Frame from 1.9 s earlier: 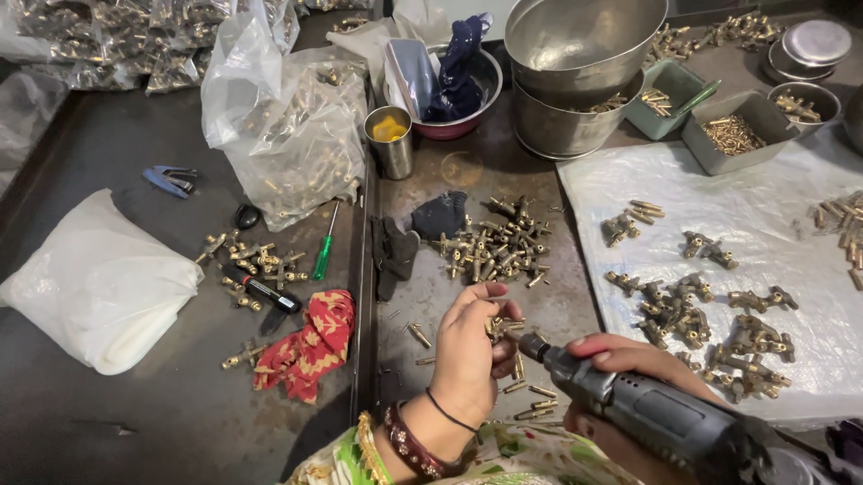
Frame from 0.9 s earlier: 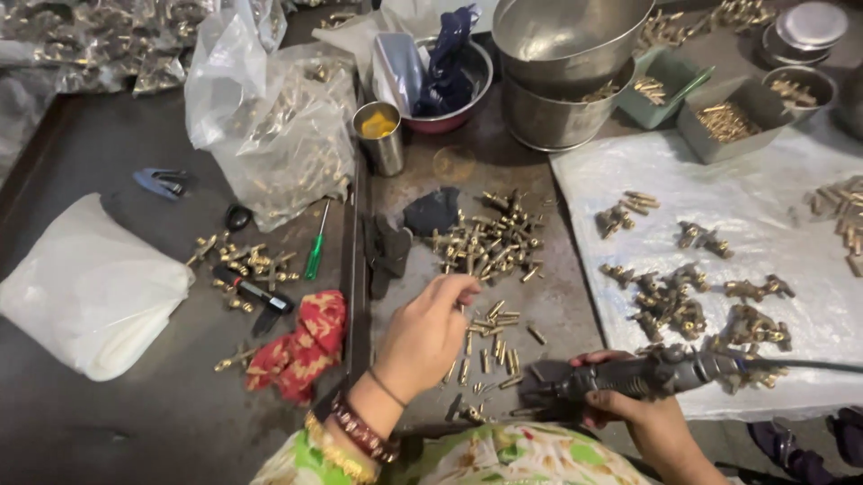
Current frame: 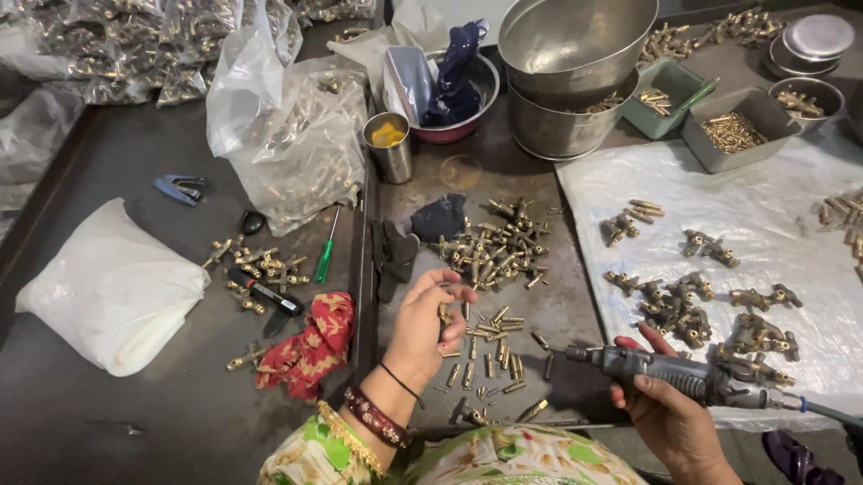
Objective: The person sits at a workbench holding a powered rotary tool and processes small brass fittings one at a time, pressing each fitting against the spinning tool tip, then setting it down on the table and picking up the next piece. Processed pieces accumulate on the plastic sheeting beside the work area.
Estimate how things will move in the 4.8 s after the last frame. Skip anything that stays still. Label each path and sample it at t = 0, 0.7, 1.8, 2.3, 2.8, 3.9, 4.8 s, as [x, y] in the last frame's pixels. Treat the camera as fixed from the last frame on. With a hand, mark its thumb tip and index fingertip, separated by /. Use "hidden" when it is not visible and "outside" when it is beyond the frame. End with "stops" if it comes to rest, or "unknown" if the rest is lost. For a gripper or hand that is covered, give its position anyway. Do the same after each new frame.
grey powered rotary tool: [667, 375] [688, 393] [621, 458] [617, 455] [687, 441] [719, 432] [665, 404]
small brass valve fitting: [445, 314] [472, 322] [489, 335] [488, 335] [471, 283] hidden hidden
small brass valve fitting: hidden hidden hidden hidden hidden [443, 242] [418, 262]
left hand: [448, 296]/[455, 280] [470, 296]/[476, 278] [493, 306]/[506, 290] [489, 307]/[502, 291] [480, 295]/[481, 271] [436, 245]/[439, 229] [436, 256]/[437, 255]
right hand: [642, 382]/[640, 329] [611, 422]/[639, 340] [610, 464]/[570, 436] [609, 469]/[566, 435] [633, 435]/[635, 393] [663, 435]/[676, 383] [611, 412]/[621, 361]

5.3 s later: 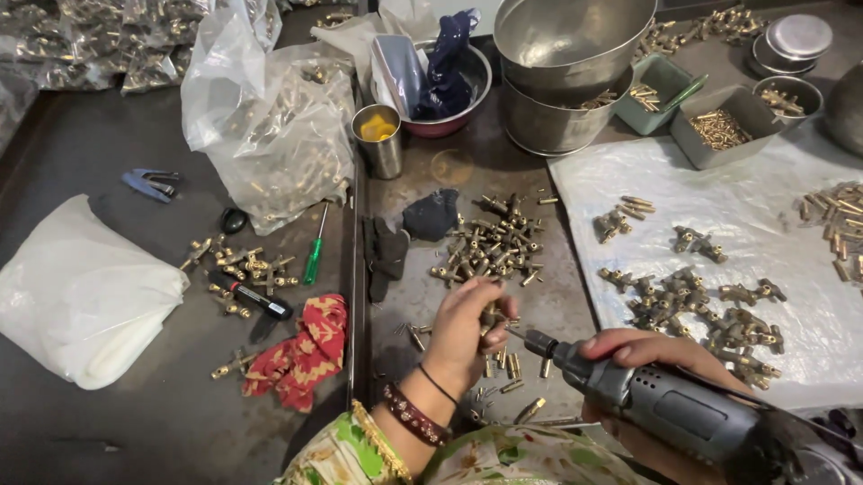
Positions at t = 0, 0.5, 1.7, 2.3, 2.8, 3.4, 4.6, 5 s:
grey powered rotary tool: [681, 408] [682, 402] [686, 359] [679, 364] [693, 373] [679, 373] [689, 354] [681, 354]
small brass valve fitting: [491, 317] [491, 319] [484, 321] [484, 322] [476, 325] stops
left hand: [490, 286]/[493, 293] [489, 282]/[504, 278] [488, 290]/[515, 274] [487, 296]/[505, 277] [472, 289]/[494, 277] [479, 299]/[504, 280] [471, 298]/[488, 273] [471, 298]/[488, 271]
right hand: [613, 423]/[619, 361] [608, 420]/[625, 351] [636, 389]/[636, 322] [606, 378]/[607, 320] [626, 400]/[647, 327] [610, 406]/[625, 331] [626, 364]/[616, 314] [622, 360]/[610, 313]

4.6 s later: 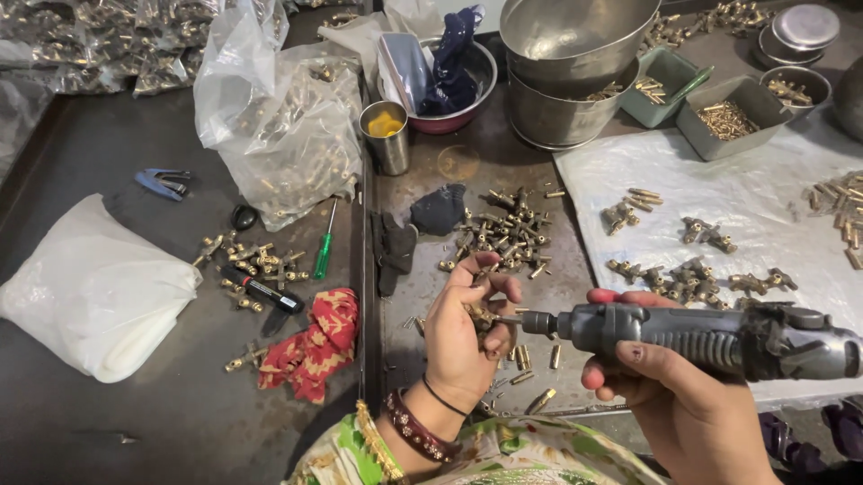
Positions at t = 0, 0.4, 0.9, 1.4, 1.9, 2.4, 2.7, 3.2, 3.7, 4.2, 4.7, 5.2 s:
grey powered rotary tool: [694, 337] [687, 337] [684, 344] [698, 344] [699, 375] [716, 380] [720, 399] [720, 441] [698, 422] [697, 399] [739, 385] [746, 366]
small brass valve fitting: [479, 317] [479, 315] [481, 316] [475, 315] [490, 330] [493, 330] [498, 332] [514, 337] [524, 333] [518, 324] [515, 317] [516, 317]
left hand: [476, 286]/[493, 261] [476, 286]/[493, 260] [475, 287]/[491, 260] [469, 283]/[491, 266] [491, 294]/[512, 276] [496, 299]/[522, 279] [506, 300]/[530, 282] [528, 305]/[557, 287] [538, 302]/[572, 291] [531, 291]/[562, 276] [521, 280]/[553, 268] [521, 286]/[545, 268]
right hand: [632, 347]/[622, 300] [627, 344]/[615, 298] [608, 355]/[601, 302] [632, 353]/[623, 300] [620, 404]/[635, 335] [642, 413]/[652, 333] [653, 430]/[647, 354] [723, 460]/[679, 443] [697, 479]/[676, 445] [720, 437]/[674, 422] [685, 417]/[672, 365] [679, 396]/[683, 321]

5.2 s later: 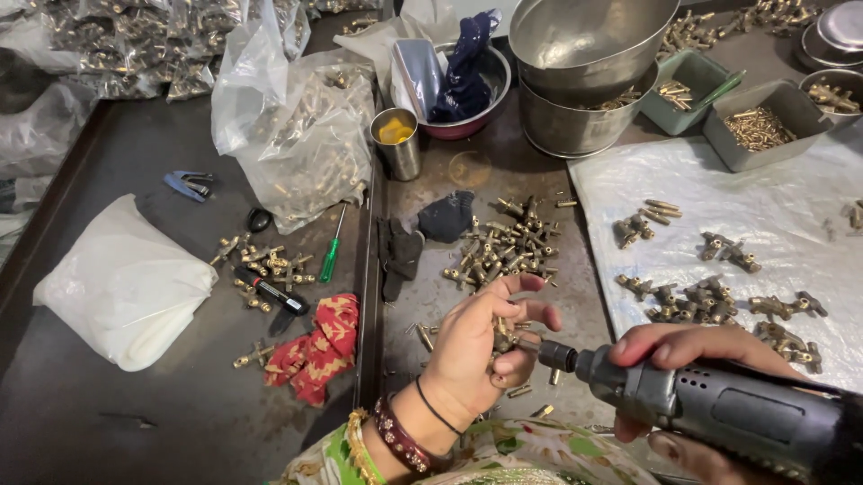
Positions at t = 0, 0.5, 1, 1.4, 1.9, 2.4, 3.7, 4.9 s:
grey powered rotary tool: [728, 408] [720, 429] [697, 449] [693, 456] [734, 440] [758, 406] [712, 471] [714, 433]
small brass valve fitting: [503, 337] [503, 338] [507, 340] [511, 341] [500, 337] [465, 362] [513, 353] [498, 339]
left hand: [509, 305]/[536, 287] [512, 304]/[540, 287] [516, 311]/[551, 292] [518, 312]/[554, 295] [510, 303]/[543, 288] [467, 318]/[474, 335] [515, 326]/[532, 310] [494, 312]/[506, 295]
right hand: [658, 433]/[664, 355] [651, 442]/[651, 385] [706, 476]/[664, 442] [700, 476]/[657, 450] [684, 464]/[678, 409] [706, 434]/[736, 360] outside/[659, 412] [637, 439]/[659, 371]

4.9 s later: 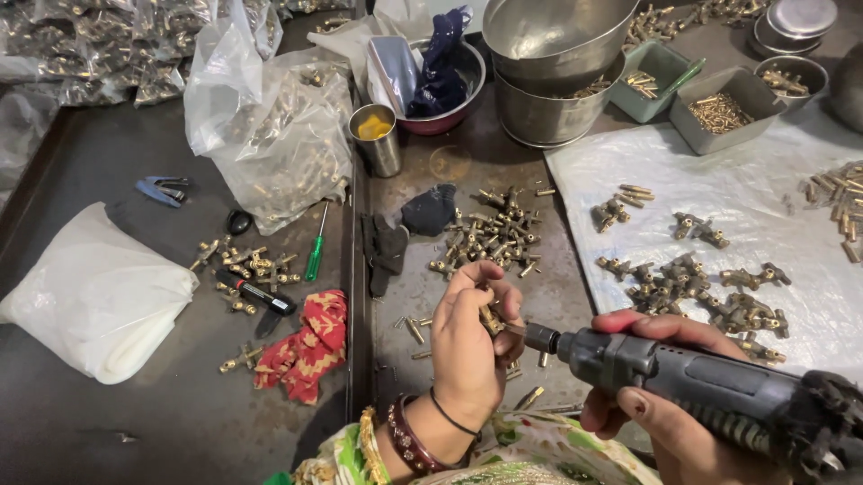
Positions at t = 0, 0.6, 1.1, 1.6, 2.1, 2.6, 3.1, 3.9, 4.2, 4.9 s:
grey powered rotary tool: [701, 384] [708, 374] [704, 381] [698, 378] [684, 431] [674, 437] [674, 432] [713, 417] [696, 382] [654, 376]
left hand: [485, 292]/[495, 275] [483, 294]/[495, 277] [489, 295]/[503, 276] [490, 298]/[501, 277] [499, 300]/[516, 282] [509, 306]/[526, 288] [508, 307]/[526, 288] [493, 297]/[507, 275] [524, 316]/[524, 253] [528, 287]/[511, 206]
right hand: [630, 398]/[646, 332] [640, 389]/[651, 330] [628, 400]/[642, 332] [629, 402]/[640, 334] [618, 435]/[621, 388] [678, 450]/[626, 409] [662, 439]/[619, 402] [647, 423]/[653, 368] [626, 392]/[633, 341] [613, 384]/[614, 351]

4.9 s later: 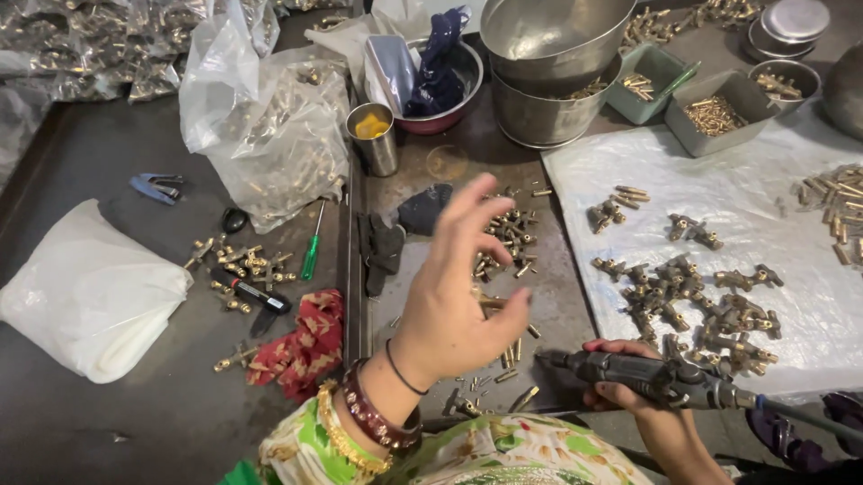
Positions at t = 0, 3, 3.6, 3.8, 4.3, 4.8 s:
grey powered rotary tool: [647, 377] [639, 366] [643, 362] [647, 362] [640, 362] [647, 343]
left hand: [520, 286]/[504, 204] [340, 423]/[352, 431] [499, 237]/[493, 234] [502, 233]/[488, 232] [564, 202]/[558, 187] [427, 267]/[430, 254]
right hand: [607, 384]/[608, 352] [601, 378]/[599, 344] [604, 372]/[604, 344] [602, 376]/[603, 343] [597, 381]/[590, 345] [614, 368]/[596, 339]

